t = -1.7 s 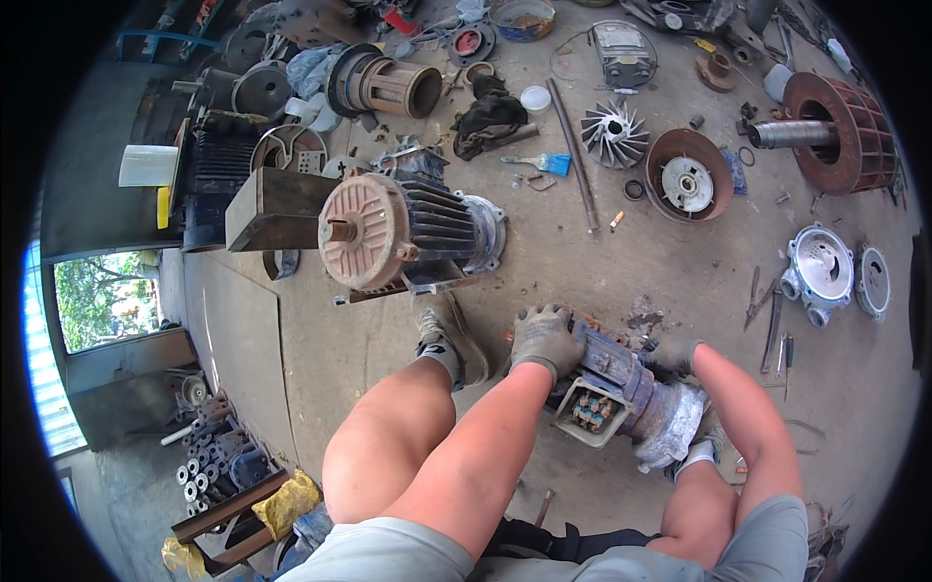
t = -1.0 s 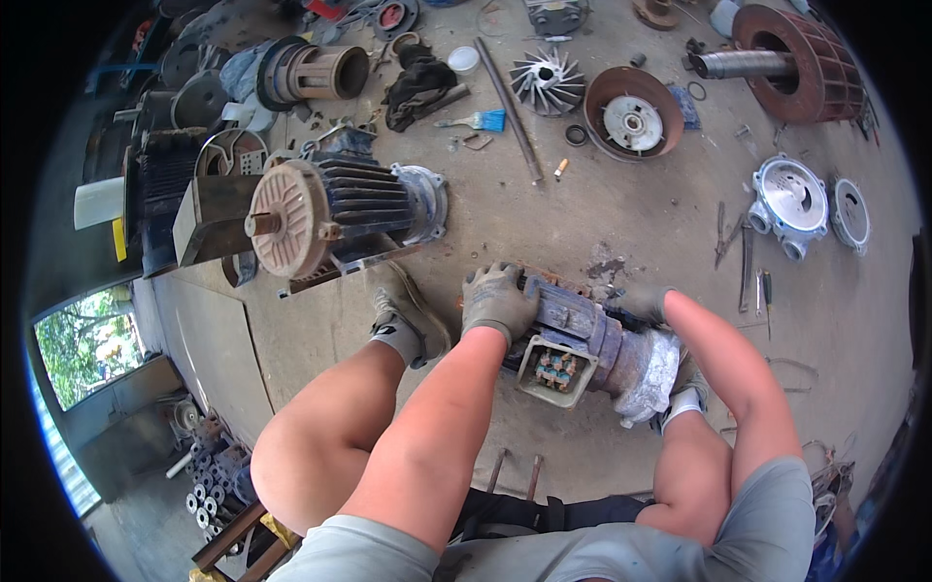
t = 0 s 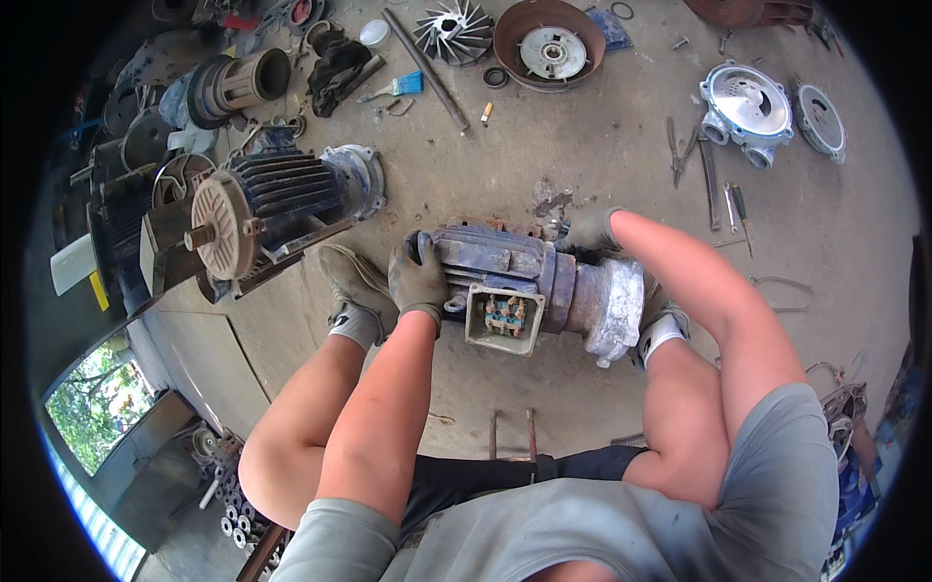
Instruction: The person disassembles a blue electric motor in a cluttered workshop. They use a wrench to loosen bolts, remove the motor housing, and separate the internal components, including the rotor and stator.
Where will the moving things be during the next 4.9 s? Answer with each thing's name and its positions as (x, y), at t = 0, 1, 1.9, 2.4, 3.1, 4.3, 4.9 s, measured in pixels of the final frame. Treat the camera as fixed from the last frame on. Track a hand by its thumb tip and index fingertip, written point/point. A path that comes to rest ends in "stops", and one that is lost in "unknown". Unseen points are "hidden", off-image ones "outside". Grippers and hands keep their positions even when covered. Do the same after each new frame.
blue finned motor housing with stator: (495, 272) (499, 269) (508, 273) (511, 272) (507, 271) (510, 263) (569, 262)
rotor assembly with silver pump flange: (604, 306) (606, 303) (606, 305) (605, 307) (608, 302) (605, 298) (528, 360)
silver wrench: (558, 228) (567, 228) hidden hidden (585, 211) (617, 171) (617, 171)
left hand: (425, 237)/(413, 241) (428, 235)/(418, 242) (433, 234)/(422, 233) (433, 230)/(424, 231) (432, 235)/(421, 235) (440, 223)/(430, 226) (608, 202)/(604, 185)
right hand: (562, 248)/(569, 244) (569, 250)/(574, 249) (564, 243)/(568, 242) (571, 245)/(577, 247) (600, 246)/(603, 239) (616, 232)/(621, 235) (588, 349)/(584, 343)

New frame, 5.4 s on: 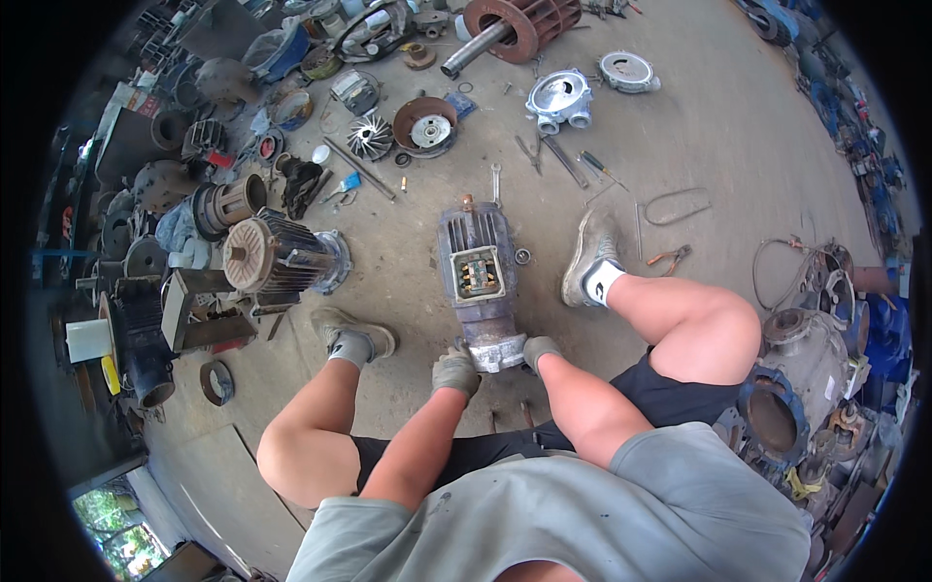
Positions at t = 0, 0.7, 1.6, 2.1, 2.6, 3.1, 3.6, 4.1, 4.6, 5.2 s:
blue finned motor housing with stator: (476, 255) (473, 243) (428, 227) (428, 217) (415, 191) stops
rotor assembly with silver pump flange: (492, 339) (489, 323) (431, 172) (433, 171) (443, 152) (435, 148) (431, 151) (427, 144) (428, 144) (405, 110)
left hand: (475, 376)/(458, 342) (466, 354)/(463, 346) (387, 160)/(375, 180) (380, 147)/(396, 157) (378, 128)/(402, 131) (366, 135)/(390, 126) (367, 138)/(389, 132) (363, 133)/(382, 129) (360, 127)/(383, 123) (330, 81)/(339, 49)
right hand: (523, 343)/(528, 347) (524, 345)/(527, 337) (434, 125)/(468, 117) (434, 117)/(463, 130) (479, 106)/(452, 121) (482, 93)/(451, 113) (464, 99)/(441, 119) (457, 82)/(446, 103) (459, 91)/(452, 108) (460, 12)/outside

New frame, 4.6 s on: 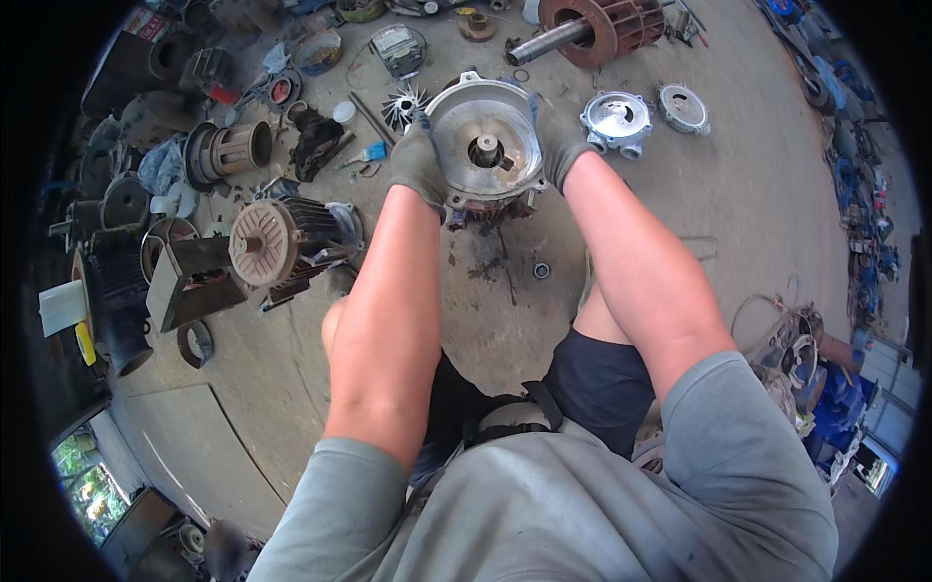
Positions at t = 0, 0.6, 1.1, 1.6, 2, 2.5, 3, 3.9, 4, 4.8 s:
rotor assembly with silver pump flange: (485, 145) (557, 208) (585, 374) (523, 350) (492, 334) (536, 333) (571, 333) (568, 335) (567, 334) (549, 328)
left hand: (417, 111)/(441, 110) (489, 134)/(502, 78) (552, 392)/(542, 355) (490, 352)/(491, 344) (468, 346)/(458, 331) (539, 363)/(529, 356) (598, 387)/(572, 368) (602, 392)/(601, 383) (597, 383)/(595, 374) (482, 351)/(472, 322)
right hand: (530, 95)/(515, 108) (661, 109)/(643, 70) (704, 323)/(641, 294) (587, 297)/(552, 301) (524, 274)/(531, 275) (573, 276)/(584, 271) (640, 300)/(619, 298) (617, 316)/(621, 319) (610, 316)/(622, 319) (521, 304)/(483, 297)

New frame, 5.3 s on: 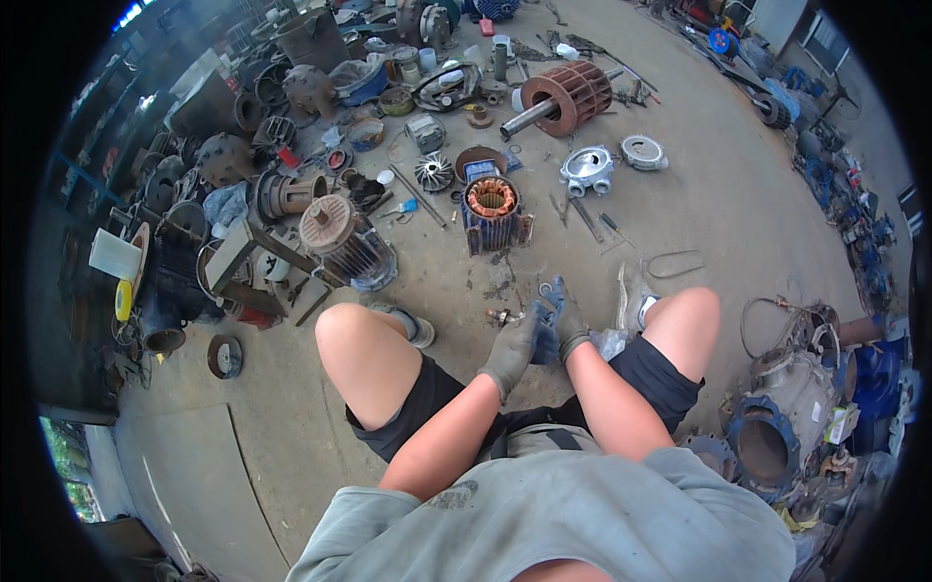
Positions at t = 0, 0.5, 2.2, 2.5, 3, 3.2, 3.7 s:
left hand: (545, 311)/(554, 333) (613, 342)/(600, 366) (465, 167)/(483, 172) stops
right hand: (553, 275)/(543, 275) (606, 256)/(590, 258) (533, 237)/(534, 242) (493, 237)/(496, 222) (485, 240)/(501, 235) (485, 239)/(493, 230) (511, 217)/(505, 194)

